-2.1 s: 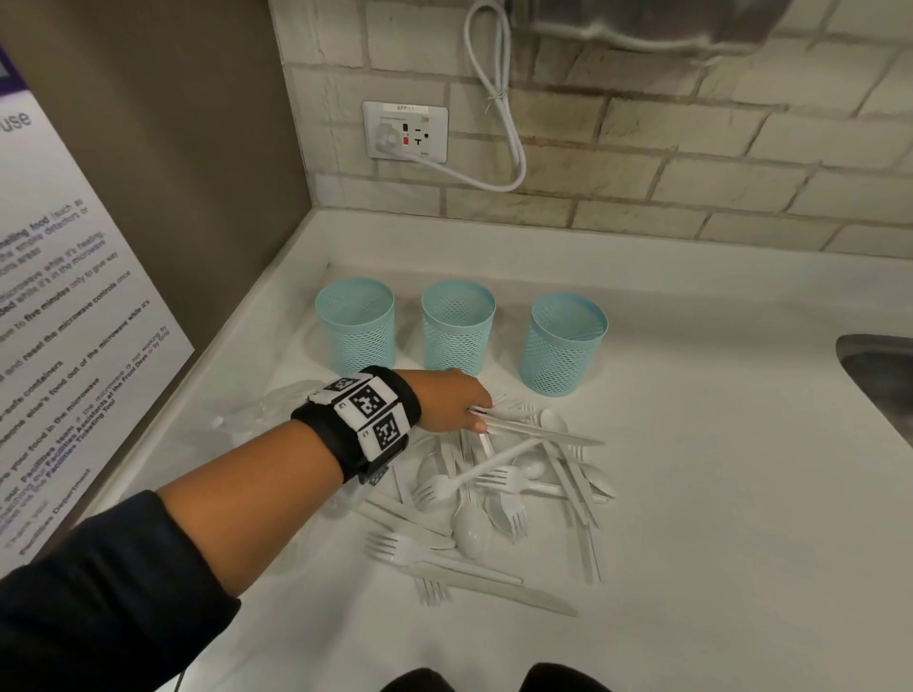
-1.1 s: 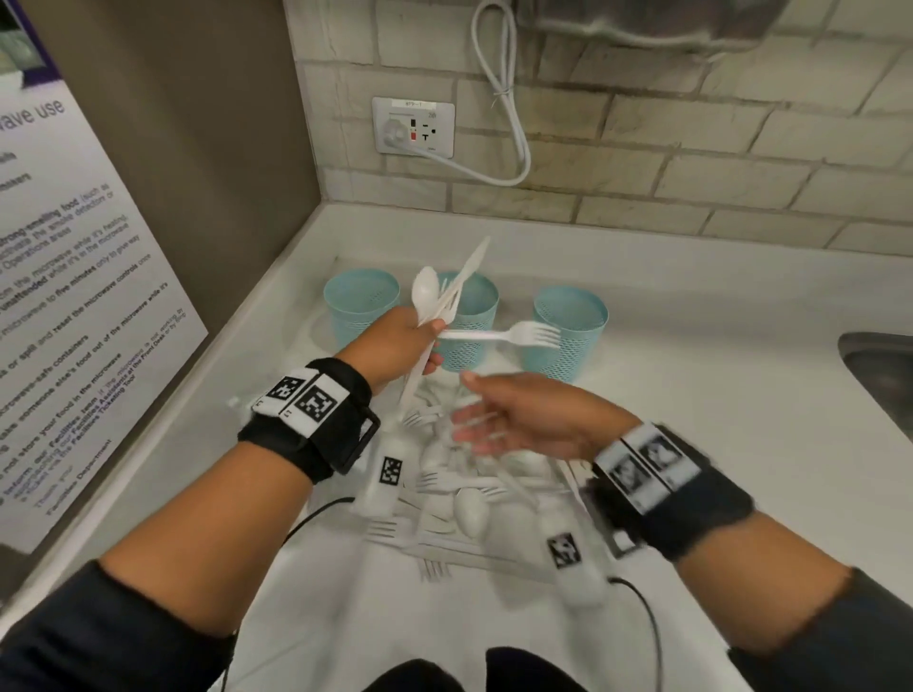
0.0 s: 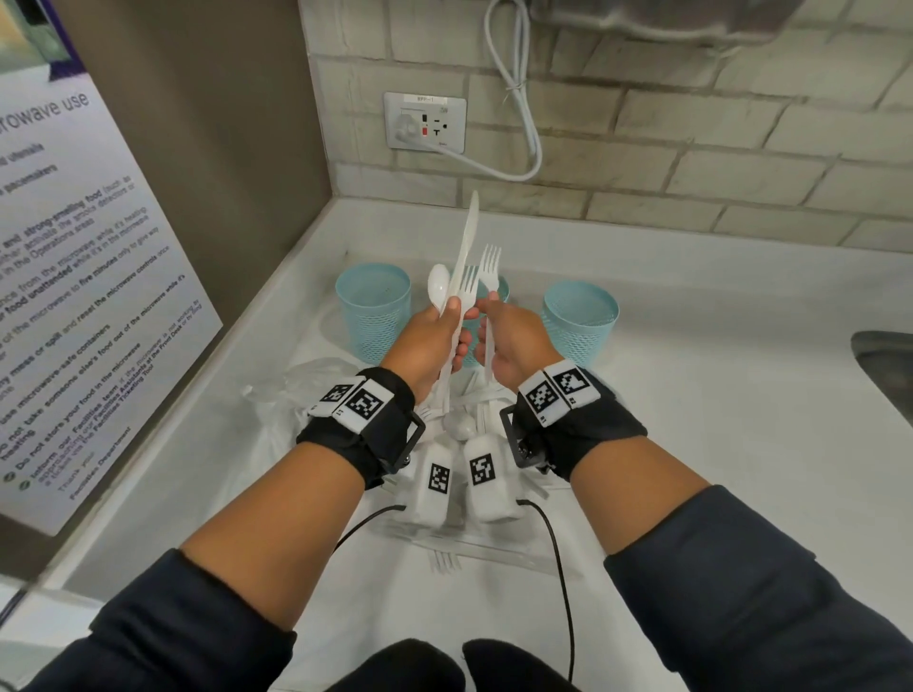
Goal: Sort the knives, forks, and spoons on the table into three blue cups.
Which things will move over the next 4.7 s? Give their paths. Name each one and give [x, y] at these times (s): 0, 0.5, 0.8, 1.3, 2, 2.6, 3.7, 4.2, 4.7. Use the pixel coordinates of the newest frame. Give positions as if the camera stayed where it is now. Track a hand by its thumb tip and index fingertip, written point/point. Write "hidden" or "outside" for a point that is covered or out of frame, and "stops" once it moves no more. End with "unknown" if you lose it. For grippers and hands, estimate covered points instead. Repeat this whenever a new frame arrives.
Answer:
white plastic knife: [459, 282] [471, 297] [439, 281] [440, 280] [462, 293] [474, 311] hidden [392, 283] [392, 283]
white plastic spoon: [439, 295] [446, 303] [414, 287] [415, 290] [443, 288] [443, 294] [432, 263] [559, 272] [594, 306]
white plastic fork: [489, 297] [488, 303] [544, 246] [515, 237] hidden hidden hidden [448, 283] [448, 283]
white plastic fork: [464, 307] [477, 304] [511, 256] [491, 265] hidden hidden hidden [476, 281] [476, 281]
left hand: [455, 293]/[481, 311] [465, 307]/[483, 318] [433, 300]/[451, 296] [429, 284]/[446, 286] [463, 293]/[479, 285] [459, 290]/[482, 299] [422, 262]/[433, 279] [505, 307]/[512, 313] [447, 373]/[460, 364]
right hand: [489, 295]/[467, 313] [475, 305]/[462, 318] [534, 237]/[519, 228] [496, 261]/[491, 244] [496, 202]/[486, 202] [488, 261]/[486, 240] [434, 202]/[429, 213] [634, 204]/[616, 212] [619, 255]/[617, 257]

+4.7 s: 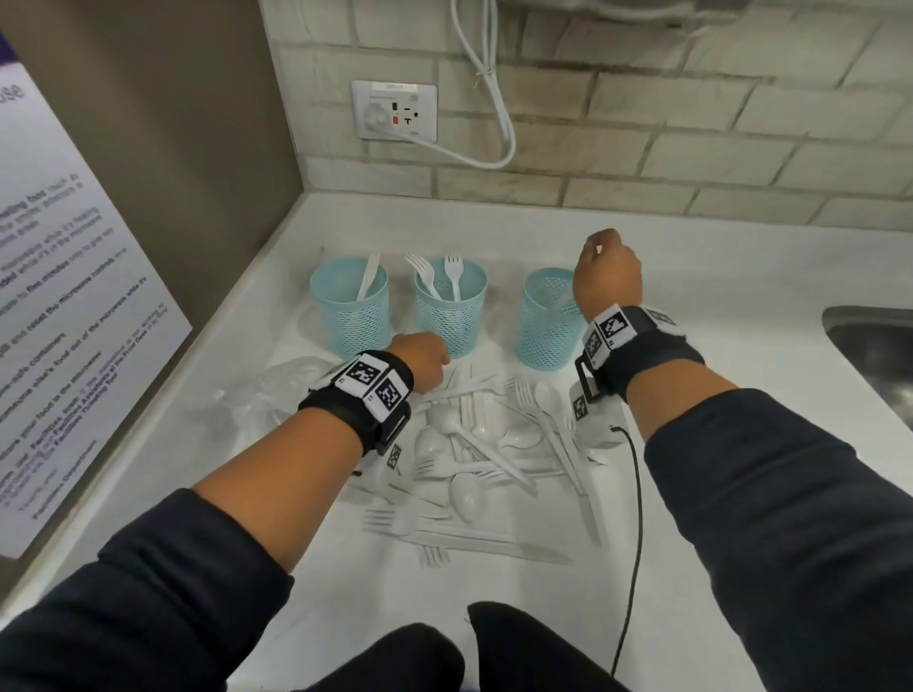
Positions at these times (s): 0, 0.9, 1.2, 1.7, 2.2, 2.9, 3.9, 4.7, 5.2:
white plastic spoon: [573, 293] [592, 301] stops
white plastic knife: hidden hidden [427, 391] [443, 350] [460, 320] [452, 321] [410, 325] [395, 294] [376, 261]
white plastic fork: [549, 428] hidden hidden [498, 329] [489, 328] [481, 314] [479, 270] [468, 269] [460, 269]
white plastic spoon: [561, 431] hidden hidden [492, 329] [486, 323] [465, 324] [433, 328] [469, 297] [463, 322]
white plastic spoon: hidden hidden hidden [479, 357] [469, 360] [452, 370] [419, 353] [398, 326] [387, 286]
left hand: [428, 367]/[442, 357] [440, 377]/[414, 349] [433, 387]/[420, 385] [457, 340]/[460, 351] [471, 335]/[484, 336] [472, 336]/[481, 337] [438, 320]/[451, 313] [406, 283]/[428, 280] [383, 249]/[404, 239]
right hand: [596, 241]/[594, 242] [531, 413]/[540, 404] [509, 395]/[526, 392] [475, 327]/[473, 328] [472, 326]/[472, 321] [466, 311]/[470, 308] [475, 268]/[475, 240] [493, 244]/[485, 246] [416, 323]/[430, 351]

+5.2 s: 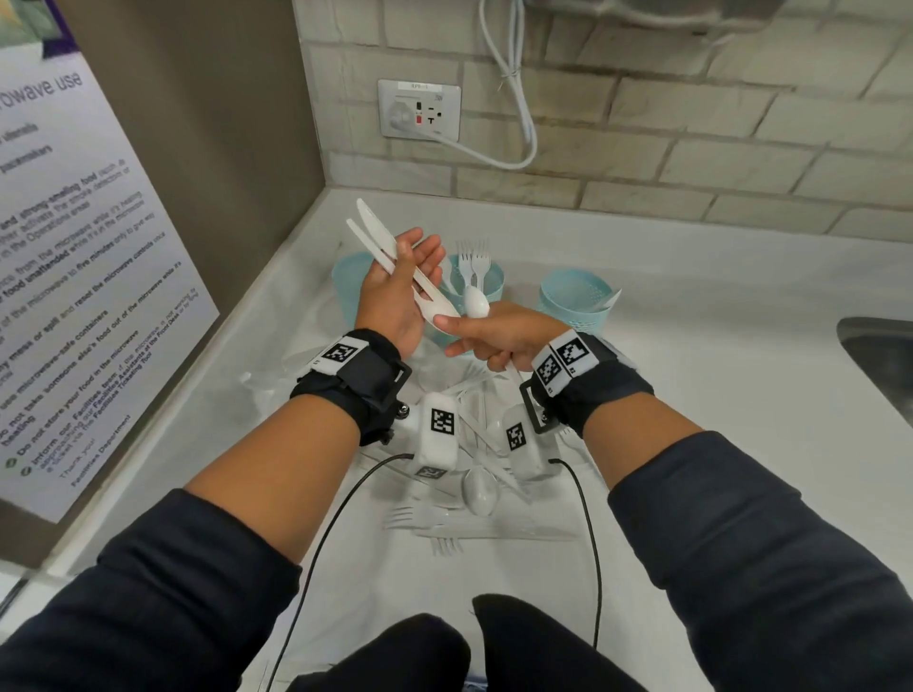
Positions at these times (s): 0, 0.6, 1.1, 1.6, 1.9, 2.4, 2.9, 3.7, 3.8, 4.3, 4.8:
white plastic knife: [399, 254] [409, 270] [458, 313] [462, 320] [470, 322] [468, 326] [466, 316] [400, 261] [401, 270] stops
white plastic spoon: [482, 317] [553, 250] [523, 263] [501, 286] [542, 280] [610, 262] [588, 268] [553, 279] stops
white plastic spoon: [409, 280] [477, 274] [476, 301] [484, 293] [515, 283] [602, 261] [591, 269] [574, 280] stops
left hand: [407, 243]/[428, 234] [404, 248]/[420, 245] [474, 292]/[483, 288] [476, 297]/[490, 294] [483, 299]/[498, 291] [481, 301]/[499, 296] [473, 286]/[493, 298] [427, 369]/[426, 373] [428, 371]/[424, 373] [465, 455]/[437, 378] [430, 523]/[461, 413]
right hand: [437, 316]/[448, 344] [530, 250]/[517, 244] [501, 228]/[490, 265] [498, 256]/[482, 256] [554, 245]/[539, 237] [641, 236]/[635, 215] [487, 228]/[486, 224] [431, 233]/[409, 225] [426, 242]/[408, 228] [514, 357]/[486, 348] [485, 393]/[466, 365]

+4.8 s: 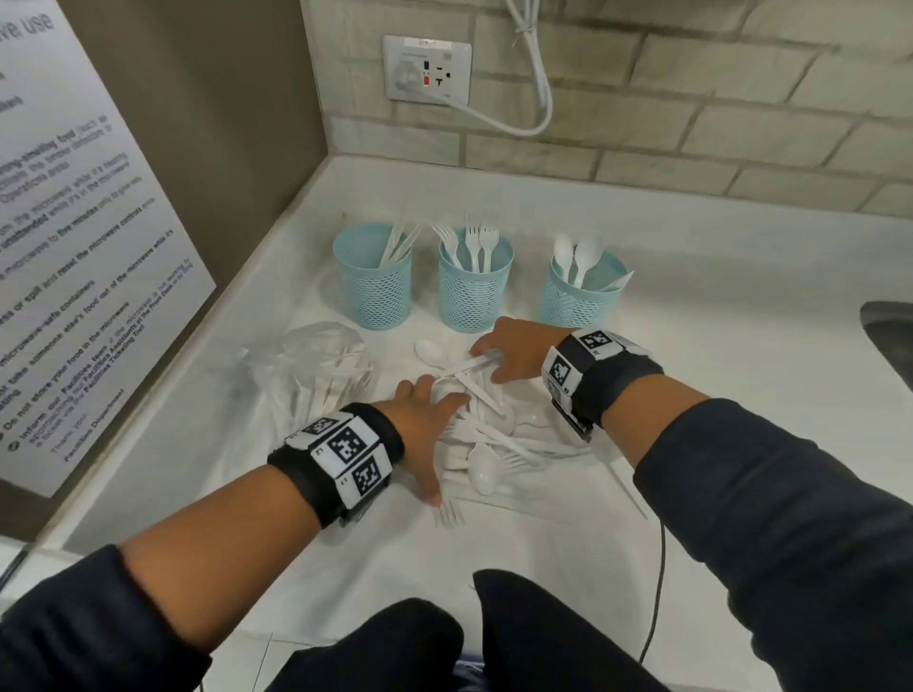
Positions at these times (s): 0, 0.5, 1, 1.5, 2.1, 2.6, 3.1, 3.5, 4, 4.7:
white plastic knife: hidden hidden hidden [422, 407] [426, 372] [444, 342] [487, 305] [457, 313] [461, 325] [477, 385]
white plastic spoon: hidden hidden hidden [472, 363] [471, 370] [490, 286] [493, 224] [486, 261] [472, 299] [450, 303]
white plastic spoon: hidden hidden hidden hidden [499, 431] [507, 369] [497, 346] [471, 328] [476, 347] [457, 346]
white plastic fork: hidden hidden hidden hidden [483, 350] [520, 277] [527, 239] [523, 274] [495, 299] [470, 311]
white plastic fork: hidden hidden hidden hidden hidden [577, 328] [554, 311] [549, 339] [534, 357] [547, 298]
left hand: [431, 503]/[465, 393] [459, 401]/[454, 387] [446, 379]/[444, 360] [442, 346]/[428, 366] [434, 319]/[445, 341] [440, 289]/[458, 297] [518, 299]/[525, 302] [472, 276]/[494, 287] [469, 288]/[491, 289] [456, 290]/[463, 285]
right hand: [489, 373]/[470, 344] [488, 375]/[486, 361] [495, 377]/[496, 367] [498, 370]/[512, 375] [489, 366]/[519, 369] [504, 300]/[527, 320] [507, 251]/[505, 267] [504, 277]/[493, 301] [477, 299]/[477, 333] [570, 198]/[538, 263]

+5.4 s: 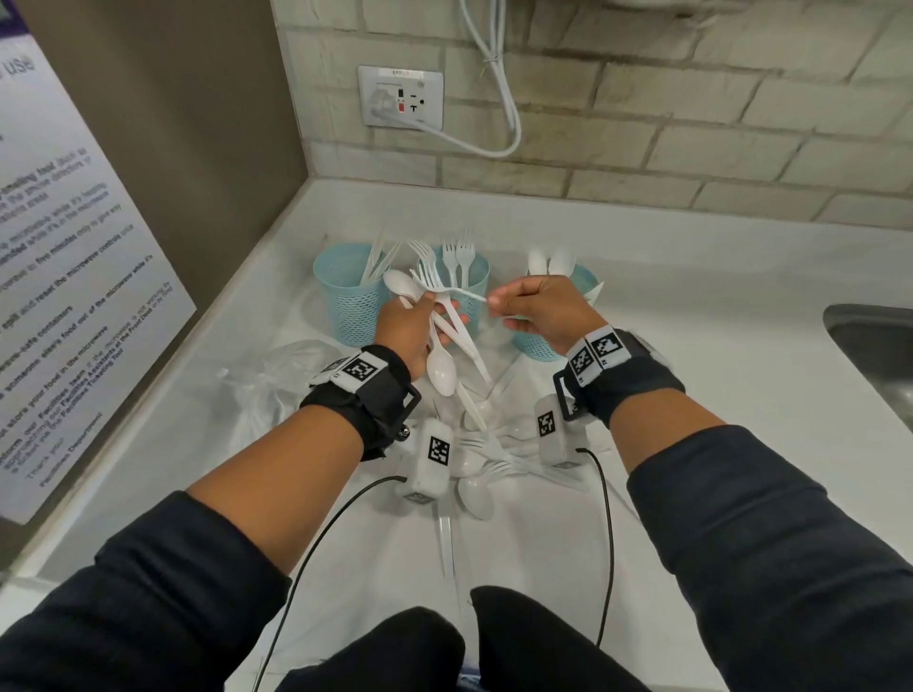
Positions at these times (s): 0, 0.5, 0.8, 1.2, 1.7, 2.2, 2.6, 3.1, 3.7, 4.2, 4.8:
white plastic knife: [462, 392] [460, 390] [453, 390] [436, 385] [427, 388] [432, 392] [437, 409] [447, 388] [437, 337] [412, 370] [417, 363]
white plastic spoon: [425, 308] [431, 303] [427, 300] [414, 295] [415, 296] [434, 295] [453, 305] [493, 281] [475, 313] [518, 282] [511, 270]
white plastic spoon: [438, 354] [439, 355] [431, 345] [418, 341] [418, 341] [430, 350] [440, 362] [446, 343] [413, 293] [457, 289] [469, 295]
white plastic fork: [451, 311] [442, 288] [444, 267] [481, 176] [456, 249] [454, 252] [452, 255] stops
white plastic fork: [456, 291] [453, 308] [452, 292] [461, 226] [449, 261] [444, 260] [439, 260] stops
left hand: [433, 292]/[448, 294] [434, 293]/[451, 295] [435, 287]/[446, 291] [420, 281]/[432, 282] [420, 286]/[433, 283] [438, 292]/[456, 288] [456, 298]/[474, 304] [450, 286]/[469, 289] [387, 260]/[402, 254] [401, 287]/[432, 291] [451, 296]/[473, 310]
right hand: [489, 300]/[491, 298] [445, 319]/[448, 326] [442, 290]/[445, 299] [469, 215]/[466, 198] [449, 251]/[462, 236] [420, 232]/[429, 225] [416, 279]/[435, 280] [479, 225]/[471, 220] [430, 340]/[446, 332] [482, 301]/[501, 302] [491, 286]/[489, 274]

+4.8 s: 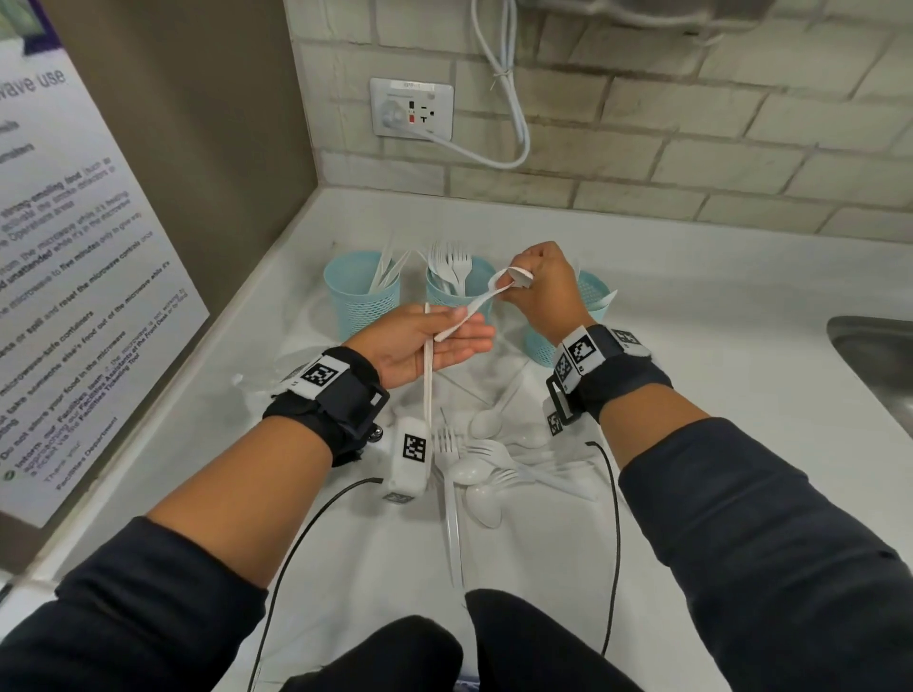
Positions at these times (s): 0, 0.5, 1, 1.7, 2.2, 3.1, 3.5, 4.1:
white plastic knife: [428, 371] [440, 382] [453, 384] [455, 363] [434, 361] [399, 263] [395, 272] [395, 272]
white plastic spoon: [519, 280] [515, 314] [603, 232] [550, 278] stops
white plastic spoon: [478, 304] [483, 317] [596, 229] [564, 277] stops
left hand: [462, 305]/[483, 319] [478, 334]/[492, 335] [470, 299]/[492, 311] [395, 249]/[461, 280] [373, 251]/[454, 270] [412, 374]/[397, 374] [478, 465]/[432, 374] [474, 518]/[460, 409]
right hand: [499, 295]/[498, 284] [499, 261]/[492, 276] [624, 173]/[614, 186] [539, 211]/[540, 208] [424, 309]/[425, 309] [407, 249]/[406, 240] [539, 375]/[553, 374] [572, 470]/[597, 437]

